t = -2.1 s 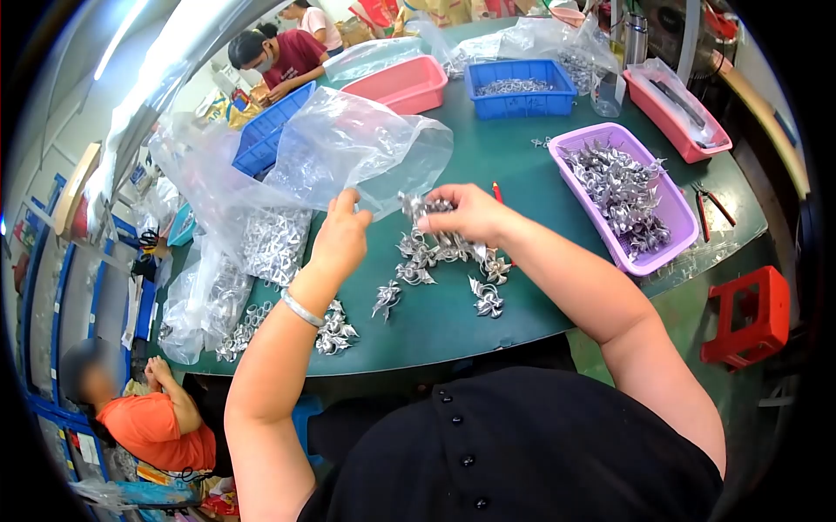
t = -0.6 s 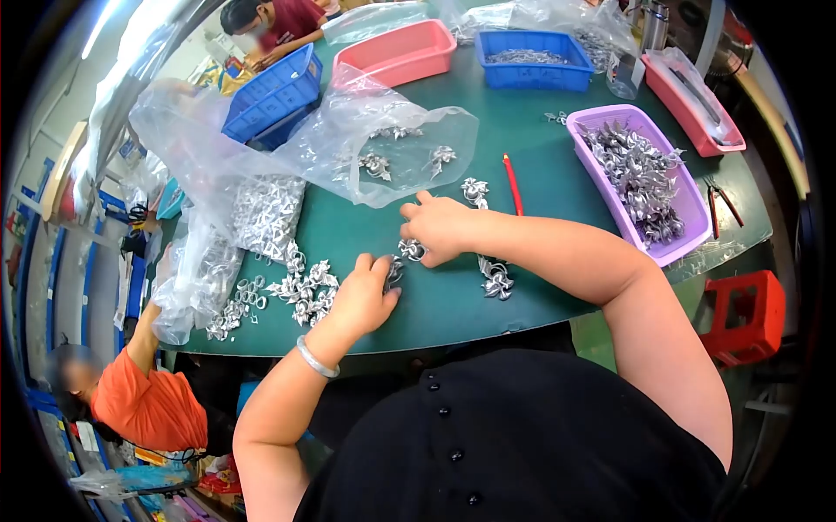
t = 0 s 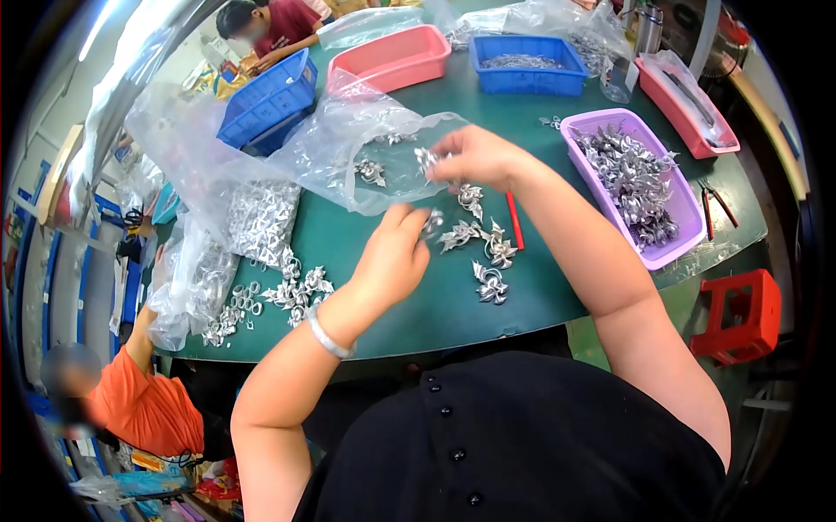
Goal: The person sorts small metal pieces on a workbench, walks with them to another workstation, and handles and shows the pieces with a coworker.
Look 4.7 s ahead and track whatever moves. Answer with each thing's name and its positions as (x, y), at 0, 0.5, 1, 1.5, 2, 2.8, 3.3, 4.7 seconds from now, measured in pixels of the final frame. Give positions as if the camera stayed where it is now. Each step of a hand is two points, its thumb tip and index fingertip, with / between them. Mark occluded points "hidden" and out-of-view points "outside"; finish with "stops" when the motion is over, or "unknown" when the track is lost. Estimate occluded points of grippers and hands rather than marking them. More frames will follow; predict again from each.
small bunch of silver metal pieces: (473, 224) (473, 224) (489, 238) (488, 229) (482, 226) (421, 158) hidden hidden
small cluster of silver metal pieces: (490, 283) (490, 283) (492, 275) (481, 272) (473, 269) (462, 258) (390, 169) hidden
left hand: (418, 241)/(428, 212) (444, 220)/(436, 204) (496, 299)/(471, 231) (486, 284)/(472, 239) (483, 282)/(461, 239) (473, 265)/(458, 240) (400, 163)/(383, 156) (420, 250)/(411, 227)
right hand: (430, 176)/(428, 168) (442, 198)/(435, 171) (516, 263)/(468, 208) (506, 251)/(470, 210) (499, 251)/(471, 216) (440, 177)/(432, 173) (434, 183)/(435, 182) (457, 236)/(430, 203)

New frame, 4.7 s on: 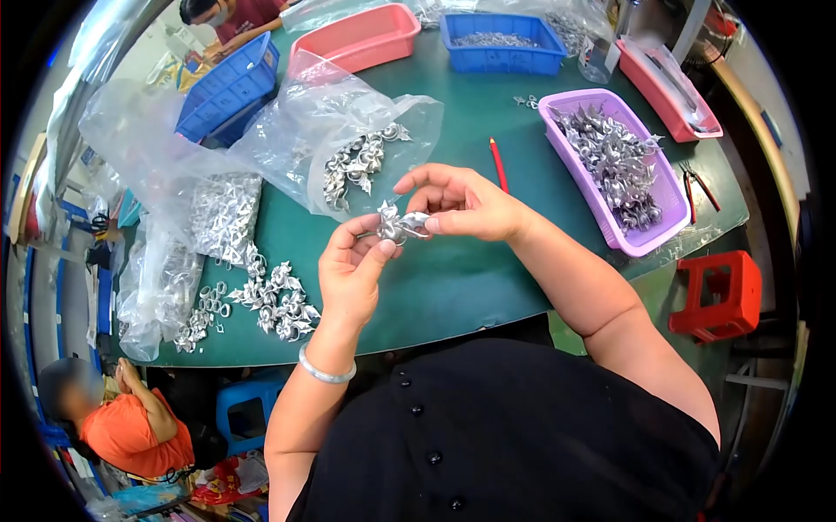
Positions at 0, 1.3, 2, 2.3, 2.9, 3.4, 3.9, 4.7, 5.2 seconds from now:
clear plastic bag: (332, 141) (332, 141) (330, 147) (323, 131) (347, 101) (409, 99) stops
left hand: (390, 243)/(379, 218) (394, 246)/(374, 218) (337, 208)/(301, 188) (309, 193)/(301, 173) (217, 36)/(232, 34) (232, 298)/(223, 285) (244, 311)/(240, 301) (303, 349)/(251, 296) (294, 329)/(268, 296)
right hand: (430, 227)/(399, 192) (423, 225)/(401, 200) (405, 140)/(388, 129) (434, 130)/(428, 128) outside (327, 181)/(285, 177) (266, 257)/(243, 249) (303, 310)/(257, 279) (337, 305)/(284, 286)

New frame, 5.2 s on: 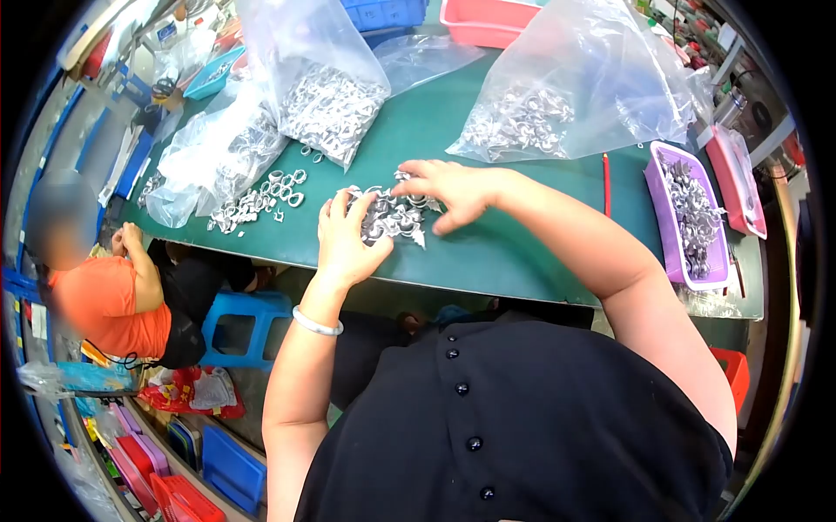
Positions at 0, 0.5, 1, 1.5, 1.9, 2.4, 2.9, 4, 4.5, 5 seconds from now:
handful of silver metal pieces: (381, 217) (384, 216) (385, 223) (381, 218) (382, 213) (366, 198) (407, 191) hidden hidden hidden
handful of silver metal pieces: hidden (417, 227) (465, 236) (463, 230) (479, 223) (537, 183) (525, 180) hidden hidden hidden
left hand: (385, 239)/(372, 195) (389, 234)/(375, 196) (407, 237)/(385, 197) (399, 226)/(383, 201) (393, 223)/(380, 197) (384, 202)/(372, 188) (375, 173)/(401, 166) unknown
right hand: (443, 231)/(396, 191) (425, 264)/(422, 213) (479, 270)/(458, 223) (476, 252)/(461, 220) (484, 253)/(469, 223) (554, 178)/(540, 164) (548, 167)/(528, 167) unknown

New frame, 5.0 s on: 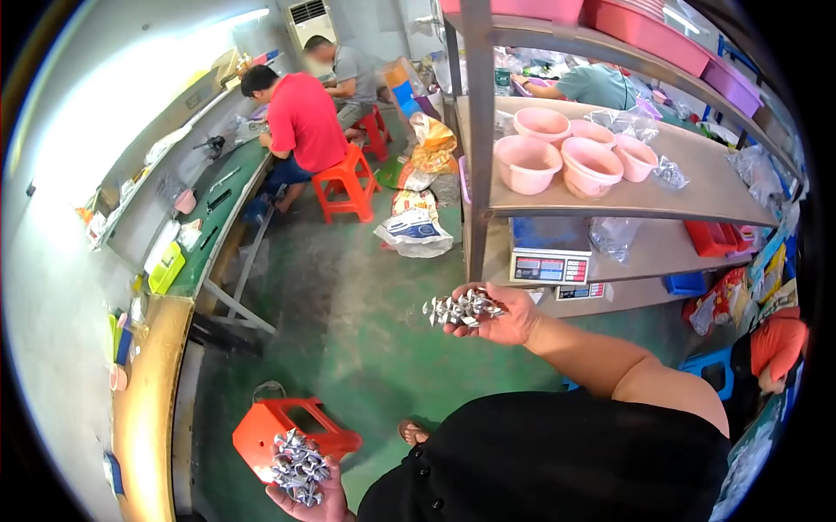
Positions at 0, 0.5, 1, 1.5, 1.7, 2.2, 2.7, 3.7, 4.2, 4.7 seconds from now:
handful of silver metal pieces: (299, 467) (287, 329) (575, 261) (712, 235) (736, 230) (759, 225) (783, 227) (796, 234) (797, 251) (790, 231)
handful of silver metal pieces: (461, 309) (443, 305) (677, 349) (715, 362) (725, 340) (750, 314) (784, 282) (791, 297) hidden hidden
left hand: (266, 494)/(275, 449) (247, 328)/(274, 309) (565, 230)/(584, 240) (708, 212)/(720, 230) (733, 206)/(744, 227) (761, 206)/(766, 223) (784, 213)/(787, 225) (798, 225)/(799, 235) (798, 244)/(799, 251) (790, 223)/(790, 227)
right hand: (490, 284)/(456, 295) (456, 289)/(432, 294) (691, 355)/(683, 342) (726, 374)/(723, 361) (736, 355)/(733, 341) (758, 325)/(754, 316) (788, 289)/(786, 282) (796, 296)/(794, 298) unknown

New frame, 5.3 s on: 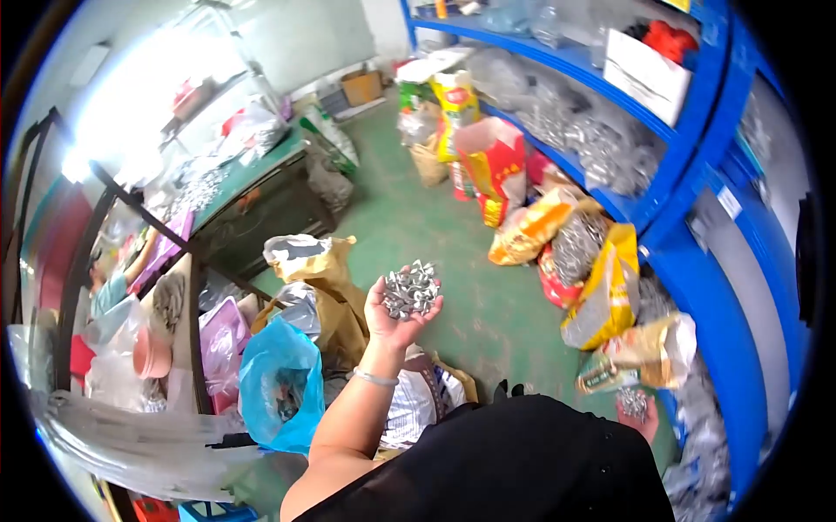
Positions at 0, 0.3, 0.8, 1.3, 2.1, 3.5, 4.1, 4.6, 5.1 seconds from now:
handful of silver metal pieces: (409, 290) (393, 242) (329, 155) (312, 87) (303, 59) (257, 73) (230, 86) (198, 113) (180, 134)
handful of silver metal pieces: (634, 403) (650, 338) (489, 119) (372, 49) (358, 37) (283, 63) (235, 83) (199, 110) (179, 136)
left hand: (381, 278)/(409, 267) (363, 236)/(386, 223) (308, 158)/(320, 150) (298, 84)/(308, 83) (295, 57)/(300, 58) (254, 72)/(253, 74) (229, 83)/(226, 88) (196, 111)/(194, 115) (178, 132)/(177, 137)
right hand: (653, 397)/(641, 395) (663, 325)/(655, 326) (496, 105)/(486, 109) (384, 39)/(372, 44) (366, 31)/(358, 33) (284, 58)/(282, 61) (234, 80)/(233, 83) (198, 107)/(197, 110) (177, 135)/(177, 137)

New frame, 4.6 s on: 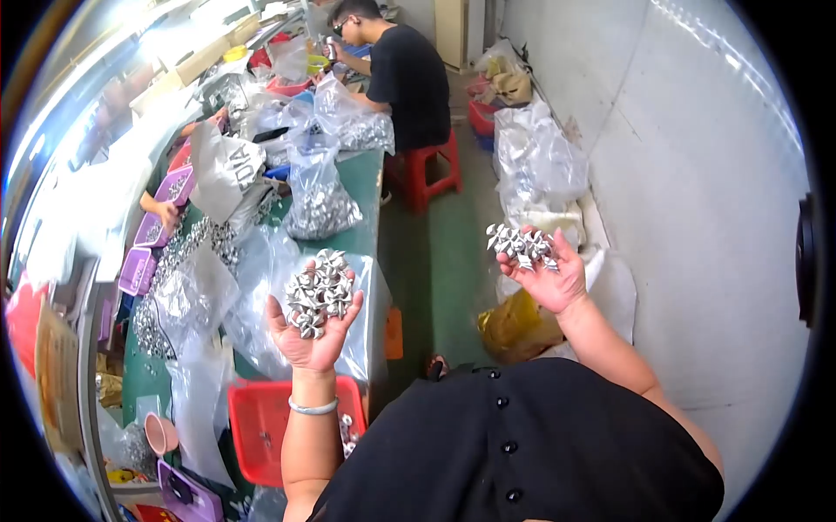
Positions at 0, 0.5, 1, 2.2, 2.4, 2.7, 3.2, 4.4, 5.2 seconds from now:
handful of silver metal pieces: (319, 292) (316, 172) (334, 109) (344, 123) (349, 132) (352, 143) (337, 96) (350, 120) (350, 120)
handful of silver metal pieces: (522, 245) (426, 136) (375, 94) (358, 95) (361, 102) (363, 109) hidden (356, 121) (359, 104)
left hand: (269, 297)/(312, 262) (282, 172)/(311, 158) (312, 106)/(327, 106) (325, 122)/(339, 121) (332, 131)/(344, 131) (338, 142)/(346, 142) (324, 95)/(334, 91) (359, 124)/(348, 116) (347, 109)/(345, 112)
right hand: (561, 228)/(527, 229) (447, 120)/(426, 126) (381, 85)/(371, 91) (370, 83)/(353, 92) (370, 91)/(356, 100) (367, 110)/(358, 109) (347, 116)/(341, 109) (356, 116)/(359, 117) (369, 101)/(369, 99)

